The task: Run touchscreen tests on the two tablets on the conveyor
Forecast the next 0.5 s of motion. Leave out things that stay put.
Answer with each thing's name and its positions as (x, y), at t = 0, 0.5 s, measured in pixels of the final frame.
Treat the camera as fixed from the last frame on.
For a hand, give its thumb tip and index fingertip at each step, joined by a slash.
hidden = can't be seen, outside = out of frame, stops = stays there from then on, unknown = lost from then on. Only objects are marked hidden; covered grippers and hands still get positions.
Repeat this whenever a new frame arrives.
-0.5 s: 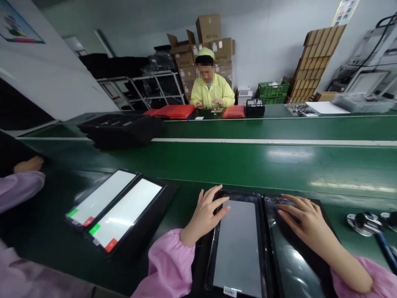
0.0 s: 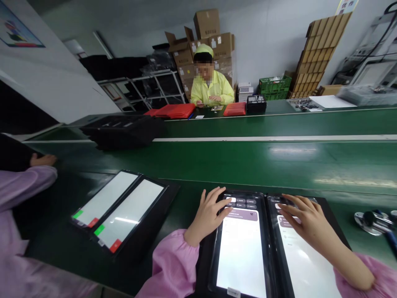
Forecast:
left hand: (229, 207)/(233, 200) (221, 184)/(225, 187)
right hand: (284, 209)/(277, 205) (312, 195)/(300, 198)

